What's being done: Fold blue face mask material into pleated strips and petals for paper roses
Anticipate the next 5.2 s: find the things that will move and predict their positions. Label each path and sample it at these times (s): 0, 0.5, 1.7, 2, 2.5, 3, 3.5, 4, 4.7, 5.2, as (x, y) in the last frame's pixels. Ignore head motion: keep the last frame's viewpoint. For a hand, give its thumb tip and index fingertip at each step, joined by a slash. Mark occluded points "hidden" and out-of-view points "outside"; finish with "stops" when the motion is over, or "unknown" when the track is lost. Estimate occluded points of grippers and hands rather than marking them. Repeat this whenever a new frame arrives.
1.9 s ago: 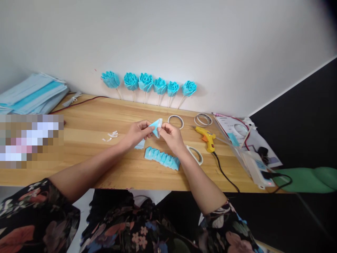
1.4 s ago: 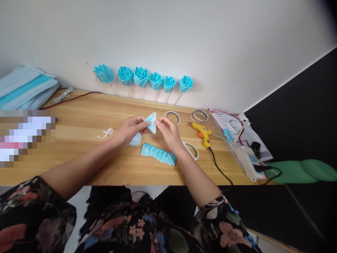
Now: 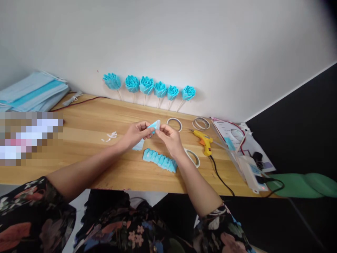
folded blue mask petal: (155, 126) (155, 127) (154, 133) (154, 132) (155, 134) (155, 132) stops
right hand: (156, 131)/(156, 129) (156, 130)/(156, 132) (159, 130)/(157, 130) (161, 130)/(155, 130) (156, 131)/(157, 132) (161, 130)/(153, 129) (162, 131)/(152, 129) (162, 127)/(158, 131) (157, 130)/(159, 135) (157, 130)/(160, 135)

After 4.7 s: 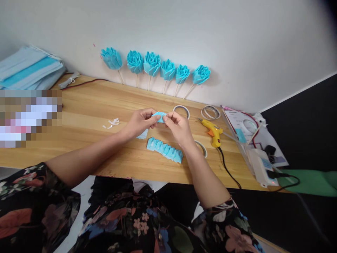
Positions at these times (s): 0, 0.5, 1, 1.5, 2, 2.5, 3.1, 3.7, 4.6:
folded blue mask petal: (160, 117) (161, 117) (160, 119) (158, 117) (154, 111) (154, 108) (152, 105) (150, 108) (155, 117)
thin white tape roll: (181, 112) (181, 112) (181, 112) (181, 112) (181, 112) (180, 112) (164, 117) (166, 111) (169, 115)
left hand: (163, 117)/(157, 121) (161, 114)/(158, 118) (163, 121)/(157, 121) (161, 120)/(155, 119) (155, 112)/(152, 114) (155, 110)/(152, 111) (155, 110)/(146, 111) (154, 110)/(145, 109) (159, 120)/(148, 118)
right hand: (163, 116)/(165, 122) (163, 117)/(165, 122) (165, 114)/(165, 120) (190, 102)/(182, 108) (185, 109)/(183, 110) (174, 116)/(176, 114) (173, 116)/(172, 118) (172, 111)/(165, 107) (177, 112)/(169, 109)

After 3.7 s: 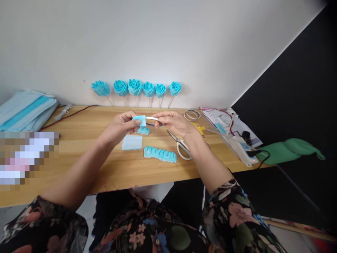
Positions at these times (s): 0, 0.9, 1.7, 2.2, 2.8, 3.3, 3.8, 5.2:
folded blue mask petal: (140, 121) (146, 128) (140, 122) (142, 121) (143, 120) (142, 119) (138, 116) (145, 123)
thin white tape roll: (152, 121) (155, 123) (152, 121) (151, 119) (154, 114) (149, 112) (146, 109) (150, 117)
white-handled scissors: (181, 145) (181, 145) (181, 145) (181, 145) (181, 145) (181, 145) (182, 146) (171, 126)
left hand: (143, 122)/(136, 123) (149, 129)/(140, 130) (142, 122)/(135, 124) (145, 124)/(138, 125) (145, 123)/(140, 123) (145, 121)/(140, 121) (141, 117)/(137, 120) (150, 124)/(143, 126)
right hand: (157, 120)/(152, 118) (161, 120)/(155, 119) (158, 118)/(154, 114) (159, 118)/(156, 117) (167, 112)/(163, 111) (183, 140)/(184, 139) (184, 148)/(185, 144) (167, 131)/(171, 119)

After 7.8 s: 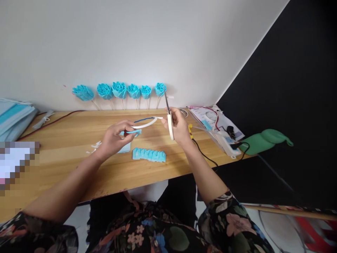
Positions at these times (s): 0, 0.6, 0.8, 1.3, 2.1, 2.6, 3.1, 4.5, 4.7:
folded blue mask petal: (135, 132) (133, 129) (133, 129) (133, 129) (131, 125) (127, 120) (127, 119) (136, 129) (135, 130)
white-handled scissors: (170, 119) (164, 128) (164, 128) (163, 129) (172, 145) stops
left hand: (136, 133)/(133, 135) (134, 130)/(132, 132) (134, 130)/(133, 133) (134, 130)/(133, 132) (134, 126)/(129, 128) (130, 121)/(127, 124) (129, 121)/(126, 123) (138, 131)/(133, 133) (138, 131)/(134, 133)
right hand: (161, 120)/(165, 111) (158, 132)/(160, 124) (158, 131)/(160, 124) (158, 131)/(158, 126) (173, 141)/(171, 139) (150, 120)/(147, 123) (159, 125)/(157, 125) (149, 126)/(146, 126) (144, 127)/(140, 127)

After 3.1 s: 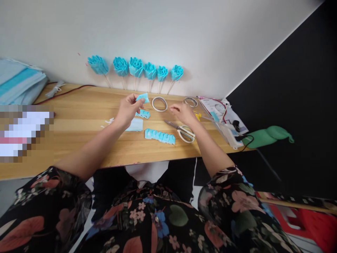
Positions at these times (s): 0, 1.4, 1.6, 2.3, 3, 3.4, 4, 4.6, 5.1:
folded blue mask petal: (143, 98) (152, 109) (152, 110) (151, 110) (152, 111) (151, 111) (149, 109) (152, 115) (154, 109)
left hand: (144, 100)/(142, 102) (154, 111)/(148, 113) (154, 111)/(149, 113) (153, 111)/(149, 113) (153, 112)/(148, 115) (152, 111)/(149, 113) (153, 110)/(148, 112) (154, 115)/(152, 118) (154, 112)/(150, 114)
right hand: (171, 110)/(168, 110) (167, 106)/(163, 107) (161, 107)/(156, 107) (158, 108)/(153, 109) (159, 109)/(154, 108) (158, 110)/(153, 110) (160, 112)/(150, 108) (156, 115)/(151, 105) (156, 111)/(154, 101)

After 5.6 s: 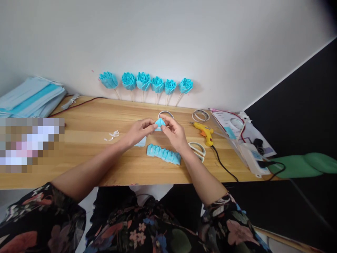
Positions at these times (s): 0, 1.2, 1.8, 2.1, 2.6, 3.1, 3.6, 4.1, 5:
folded blue mask petal: (160, 124) (159, 133) (155, 124) (155, 124) (156, 123) (158, 124) (157, 124) (154, 123) (154, 124)
left hand: (159, 127)/(155, 130) (160, 135)/(152, 137) (157, 127)/(152, 129) (158, 127)/(152, 130) (158, 127)/(152, 130) (160, 129)/(153, 132) (160, 128)/(154, 130) (156, 126)/(150, 129) (156, 126)/(153, 129)
right hand: (161, 126)/(159, 116) (160, 126)/(160, 118) (179, 133)/(175, 130) (176, 138)/(174, 138) (178, 137)/(176, 138) (182, 119)/(175, 118) (158, 115)/(156, 111) (162, 121)/(158, 121) (160, 124)/(157, 124)

